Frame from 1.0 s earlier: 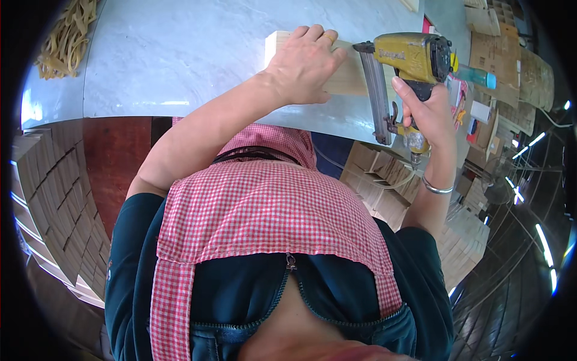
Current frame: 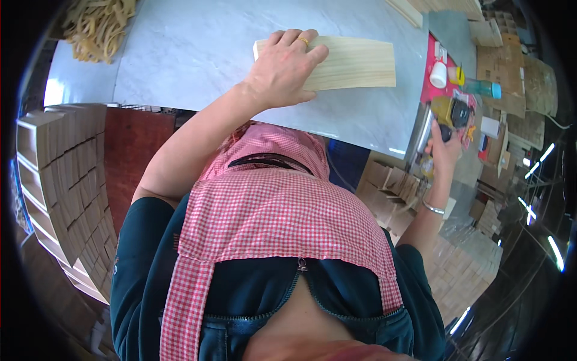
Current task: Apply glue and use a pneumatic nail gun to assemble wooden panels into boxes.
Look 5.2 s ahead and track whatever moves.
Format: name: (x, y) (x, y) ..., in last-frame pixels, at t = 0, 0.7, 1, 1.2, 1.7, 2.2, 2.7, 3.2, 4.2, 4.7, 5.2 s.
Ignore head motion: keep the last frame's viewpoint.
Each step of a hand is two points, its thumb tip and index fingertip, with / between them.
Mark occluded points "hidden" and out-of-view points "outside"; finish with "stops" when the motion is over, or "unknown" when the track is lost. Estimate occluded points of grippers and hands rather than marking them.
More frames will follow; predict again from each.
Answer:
yellow pneumatic nail gun: (442, 125) (423, 151) (435, 159) (435, 148) (422, 133) (418, 135) (416, 135) (422, 137) (429, 133) (426, 136) (418, 136)
pale wooden box: (332, 63) (312, 55) stops
pink rag: hidden (451, 109) (451, 109) (451, 109) (451, 109) (440, 93) (446, 100) stops
strip of nails: hidden hidden hidden hidden hidden hidden (451, 103) (450, 114) (418, 118) (414, 119) hidden
left hand: (310, 84)/(317, 51) (387, 175)/(392, 162) (372, 160)/(369, 138) (368, 171)/(359, 159) (375, 154)/(371, 156) (372, 157)/(364, 159) (371, 156)/(360, 161) (375, 158)/(372, 164) (376, 159)/(373, 162) (376, 160)/(373, 163) (363, 179)/(372, 158)
right hand: (435, 121)/(435, 131) (417, 160)/(412, 159) (439, 161)/(430, 157) (447, 154)/(434, 150) (433, 134)/(423, 145) (435, 90)/(438, 93) (448, 112)/(448, 116) (446, 126)/(445, 123) (413, 132)/(415, 128) (403, 125)/(404, 122) (415, 140)/(416, 141)

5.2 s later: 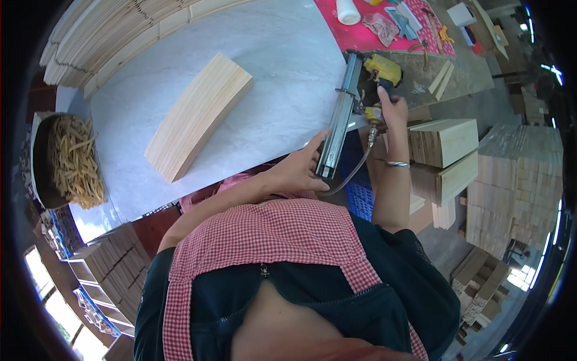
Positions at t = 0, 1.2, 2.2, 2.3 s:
yellow pneumatic nail gun: (371, 88) (206, 74) (198, 74) (196, 73)
left hand: (327, 178)/(331, 148) (208, 133)/(173, 110) stops
right hand: (378, 93)/(382, 92) (212, 94)/(227, 83) (202, 92)/(218, 85) (202, 91)/(218, 85)

